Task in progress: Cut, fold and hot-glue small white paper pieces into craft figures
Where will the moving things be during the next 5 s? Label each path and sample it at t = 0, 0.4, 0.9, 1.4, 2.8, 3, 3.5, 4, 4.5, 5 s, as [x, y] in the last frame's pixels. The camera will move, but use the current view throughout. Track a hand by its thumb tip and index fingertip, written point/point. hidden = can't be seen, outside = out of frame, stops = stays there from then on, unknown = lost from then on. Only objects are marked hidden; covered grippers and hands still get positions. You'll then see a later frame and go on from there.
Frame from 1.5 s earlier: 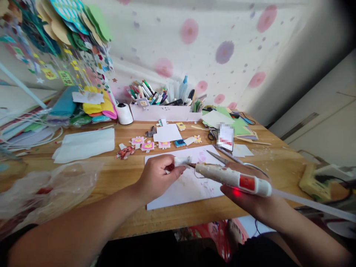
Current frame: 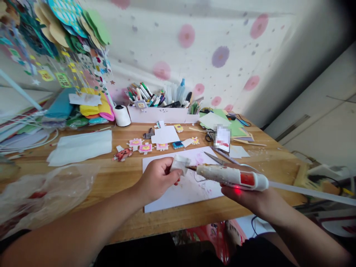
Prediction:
white hot glue gun: [235, 177] [227, 181] [227, 177] [237, 173] [234, 177] [253, 169] [287, 155] [279, 160] stops
folded white paper square: [180, 164] [177, 161] [178, 161] [177, 160] [180, 162] [184, 164] [181, 160] [182, 163] [186, 172] [185, 173]
left hand: [181, 171]/[179, 177] [180, 167]/[180, 172] [182, 169]/[182, 175] [181, 167]/[179, 174] [184, 173]/[182, 176] [184, 174]/[182, 176] [181, 166]/[177, 170] [183, 171]/[180, 175] [186, 179]/[185, 181] [186, 181]/[187, 183]
right hand: [222, 188]/[217, 183] [219, 190]/[217, 188] [220, 188]/[225, 192] [222, 185]/[213, 176] [221, 190]/[223, 185] [235, 178]/[235, 170] [274, 154]/[276, 153] [296, 167]/[295, 172] [198, 177]/[198, 170] [199, 177]/[195, 176]

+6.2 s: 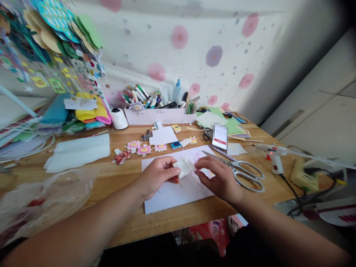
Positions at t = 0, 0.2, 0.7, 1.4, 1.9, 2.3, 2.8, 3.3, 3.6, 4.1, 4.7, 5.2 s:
folded white paper square: [184, 166] [186, 168] [184, 177] [183, 182] [184, 170] [187, 170] [191, 173] [191, 177] [188, 166] [190, 166] [240, 135] [231, 150]
left hand: [184, 170]/[183, 170] [185, 170]/[184, 172] [186, 173]/[185, 166] [186, 178]/[187, 174] [183, 177]/[181, 180] [182, 167]/[180, 173] [186, 170]/[183, 175] [188, 173]/[184, 178] [184, 166]/[181, 171] [184, 167]/[183, 170] [170, 161]/[171, 157] [163, 176]/[168, 164]
right hand: [198, 171]/[195, 169] [199, 173]/[193, 172] [200, 180]/[192, 180] [196, 183]/[185, 178] [191, 177]/[198, 176] [192, 169]/[198, 173] [197, 169]/[199, 174] [195, 177]/[199, 181] [198, 170]/[197, 161] [189, 176]/[189, 157] [244, 137]/[236, 136] [230, 159]/[226, 145]

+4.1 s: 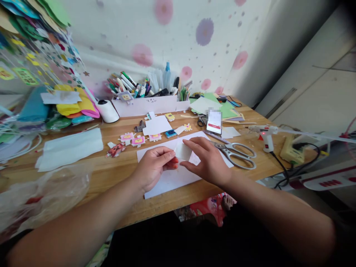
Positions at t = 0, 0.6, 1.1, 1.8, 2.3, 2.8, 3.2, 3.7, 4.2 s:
folded white paper square: [184, 151] [231, 117] [223, 133] [189, 148] [181, 150] [181, 150] [183, 150] stops
creased white paper piece: hidden [159, 161] [159, 157] [158, 156] [168, 151] [167, 150] [162, 153] [166, 148] [166, 154]
left hand: [177, 153]/[176, 157] [164, 150]/[165, 146] [159, 164]/[163, 153] [155, 163]/[159, 155] [164, 158]/[171, 149] [165, 157]/[170, 148] [160, 159]/[164, 152] [163, 155]/[167, 146] [165, 159]/[168, 150]
right hand: [183, 161]/[181, 143] [235, 118]/[228, 118] [222, 142]/[218, 129] [194, 154]/[188, 143] [186, 157]/[180, 145] [185, 157]/[179, 144] [187, 156]/[182, 146] stops

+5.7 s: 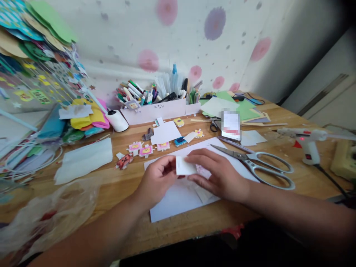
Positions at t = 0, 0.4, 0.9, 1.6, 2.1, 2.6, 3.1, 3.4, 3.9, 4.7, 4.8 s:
folded white paper square: [186, 166] [207, 187] [205, 188] [195, 175] [193, 166] [191, 167] [191, 167] [191, 168] [188, 172] [200, 149] [203, 149]
left hand: [182, 170]/[184, 164] [196, 200]/[193, 186] [199, 206]/[201, 179] [189, 184]/[192, 167] [188, 174]/[187, 166] [185, 169]/[183, 168] [186, 170]/[183, 170] [185, 169]/[182, 174] [184, 173]/[180, 175] [179, 173]/[185, 166] [184, 177]/[189, 168]
right hand: [191, 175]/[187, 158] [215, 193]/[206, 182] [213, 197]/[203, 187] [203, 188]/[195, 172] [205, 165]/[197, 160] [198, 164]/[198, 159] [198, 163]/[198, 159] [197, 165]/[196, 160] [193, 168]/[193, 164] [202, 146]/[205, 145] [206, 145]/[209, 143]

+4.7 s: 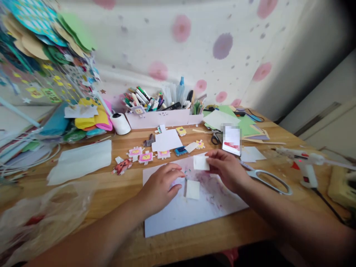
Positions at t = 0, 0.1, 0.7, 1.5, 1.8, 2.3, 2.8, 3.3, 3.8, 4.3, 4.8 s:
folded white paper square: [201, 162] [205, 163] [202, 175] [199, 168] stops
creased white paper piece: [192, 190] [192, 190] [186, 191] [172, 177] [170, 176] [168, 175] [164, 176] stops
small white rectangular card: [251, 154] [251, 154] [251, 154] [251, 154] [249, 154] [247, 154] [208, 211] [188, 212] [181, 187] [180, 191] [179, 188]
left hand: [178, 186]/[185, 179] [183, 191]/[189, 181] [185, 195]/[193, 183] [177, 182]/[177, 169] [168, 178]/[176, 173] [174, 175]/[176, 168] [197, 195]/[198, 183] [196, 197]/[196, 207] [184, 180]/[184, 179] [189, 184]/[189, 186] [182, 179]/[183, 191]
right hand: [204, 161]/[207, 159] [209, 159]/[211, 157] [205, 168]/[207, 166] [207, 167]/[203, 164] [235, 152]/[229, 148] [254, 163]/[251, 158] [230, 215]/[218, 202] [201, 218]/[192, 206] [199, 188]/[193, 183] [194, 203]/[184, 179] [246, 157]/[245, 161]

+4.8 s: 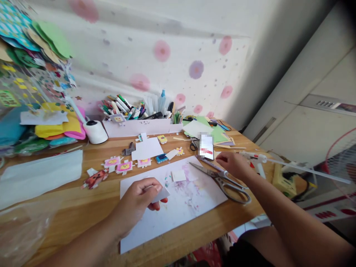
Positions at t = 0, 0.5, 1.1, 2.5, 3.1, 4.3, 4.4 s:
small white rectangular card: [159, 194] [164, 208] [154, 209] [162, 198] [162, 207] [19, 186] [43, 174]
white paper cutout with tabs: [147, 149] [147, 149] [146, 145] [192, 127] stops
clear plastic bag: [23, 230] [23, 230] [23, 230] [23, 230] [23, 230] outside outside
left hand: [162, 184]/[163, 196] [167, 201]/[165, 210] [167, 206]/[165, 213] [165, 186]/[157, 201] [171, 200]/[157, 214] [39, 180]/[37, 190] [64, 167]/[60, 177]
right hand: [217, 161]/[216, 164] [184, 166]/[182, 165] [158, 150]/[156, 149] [220, 172]/[221, 176] [214, 183]/[218, 190] unknown

